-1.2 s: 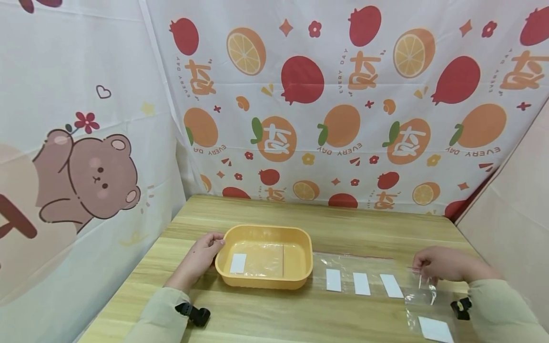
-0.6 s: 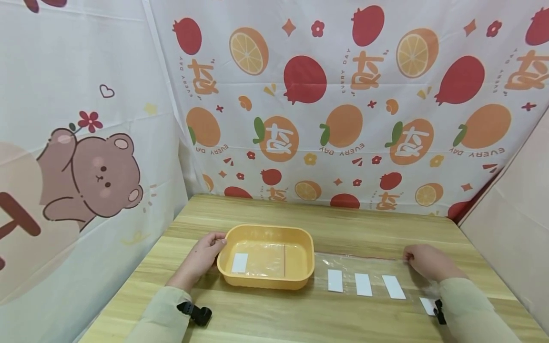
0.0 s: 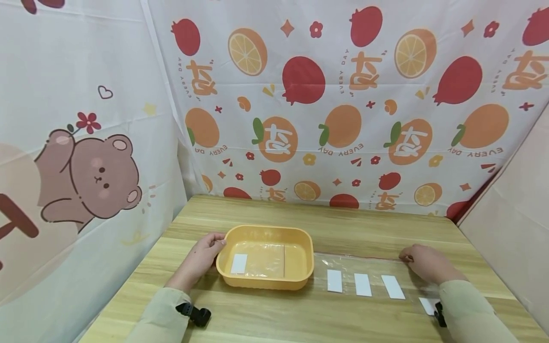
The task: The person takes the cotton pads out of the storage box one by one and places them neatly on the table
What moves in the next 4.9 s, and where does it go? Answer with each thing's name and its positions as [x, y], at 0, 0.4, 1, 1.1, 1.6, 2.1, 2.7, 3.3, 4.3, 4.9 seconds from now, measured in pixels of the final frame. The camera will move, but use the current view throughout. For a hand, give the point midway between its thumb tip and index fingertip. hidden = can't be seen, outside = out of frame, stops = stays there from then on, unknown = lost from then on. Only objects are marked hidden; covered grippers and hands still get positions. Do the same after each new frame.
right hand: [392, 263] [389, 262] [354, 249] [346, 247] [308, 244] [281, 241] [262, 246] [259, 244] [254, 253] [251, 268]

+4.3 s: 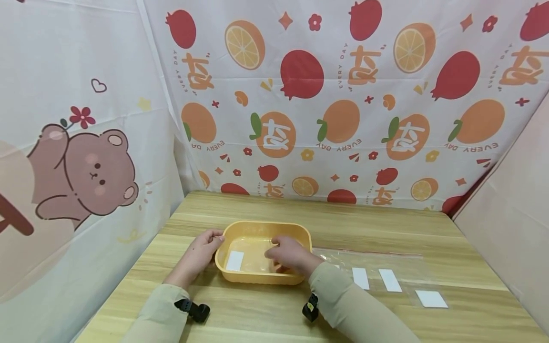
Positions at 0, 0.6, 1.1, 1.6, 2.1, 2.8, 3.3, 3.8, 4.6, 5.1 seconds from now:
clear plastic bag with white cotton pad: [253, 257] [251, 257] [252, 250] [279, 247] [308, 244] [393, 267] [458, 300] [482, 307] [455, 289] [452, 287]
right hand: [253, 249] [249, 264] [250, 245] [270, 234] [304, 230] [380, 250] [455, 281] [452, 275] [424, 255] [420, 261]

